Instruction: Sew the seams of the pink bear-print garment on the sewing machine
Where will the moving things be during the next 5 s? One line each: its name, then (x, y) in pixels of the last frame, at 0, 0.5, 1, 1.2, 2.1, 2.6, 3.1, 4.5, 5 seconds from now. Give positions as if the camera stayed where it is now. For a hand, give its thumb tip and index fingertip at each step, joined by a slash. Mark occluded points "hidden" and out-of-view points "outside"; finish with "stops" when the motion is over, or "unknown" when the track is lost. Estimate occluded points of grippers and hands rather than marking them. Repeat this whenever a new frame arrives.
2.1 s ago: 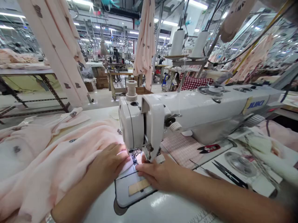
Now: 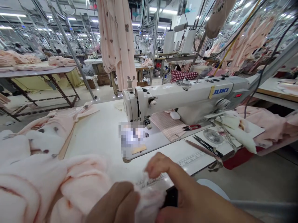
pink bear-print garment: (79, 189) (117, 182) (97, 168) (97, 167) (97, 160) (97, 155) (95, 152) (96, 137) (99, 139)
right hand: outside/(145, 192) (160, 203)/(154, 197) (147, 163)/(140, 159) (146, 157)/(147, 156) (147, 153)/(149, 153) (146, 135)/(147, 135) (148, 130)/(147, 128) (144, 137)/(142, 137) (136, 153)/(134, 150)

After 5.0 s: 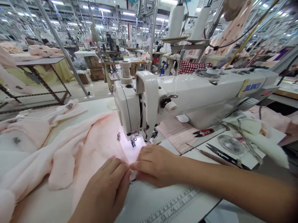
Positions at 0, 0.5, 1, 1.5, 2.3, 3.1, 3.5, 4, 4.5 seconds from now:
pink bear-print garment: (79, 158) (79, 158) (79, 157) (78, 150) (80, 146) (80, 148) (81, 145) (81, 161) (95, 161)
left hand: (129, 173)/(128, 180) (127, 170)/(128, 174) (130, 170)/(131, 169) (132, 156)/(134, 150) (135, 155)/(137, 157) (135, 157)/(137, 159) (133, 152)/(135, 153) (122, 172)/(118, 164) (133, 168)/(136, 157)
right hand: (136, 176)/(132, 169) (138, 189)/(137, 180) (146, 169)/(142, 169) (147, 158)/(143, 156) (141, 160)/(141, 159) (146, 138)/(144, 145) (144, 147)/(148, 145) (146, 146)/(149, 146) (143, 155)/(141, 153)

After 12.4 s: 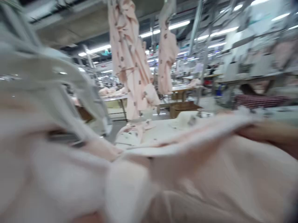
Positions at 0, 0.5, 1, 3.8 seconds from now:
pink bear-print garment: hidden hidden (164, 158) (174, 153)
rounded pale pink pocket piece: hidden (260, 176) (265, 172) (273, 173)

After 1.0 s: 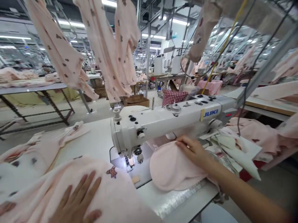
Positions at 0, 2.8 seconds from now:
pink bear-print garment: (84, 189) (88, 184)
left hand: (95, 204)/(98, 181) (127, 184)/(130, 171)
right hand: (177, 142)/(176, 146) outside/(156, 221)

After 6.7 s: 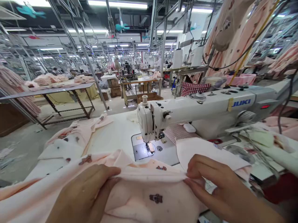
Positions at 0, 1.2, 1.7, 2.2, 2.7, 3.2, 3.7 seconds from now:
pink bear-print garment: (121, 192) (108, 171) (113, 169) (120, 161) (124, 166) (115, 165) (114, 153)
left hand: (114, 180)/(117, 174) (142, 148)/(143, 148) (151, 168)/(151, 154) (153, 164)/(153, 153) (158, 200)/(161, 180) (157, 190)/(160, 175) (146, 166)/(152, 158)
right hand: (191, 177)/(192, 184) (168, 205)/(167, 199) unknown

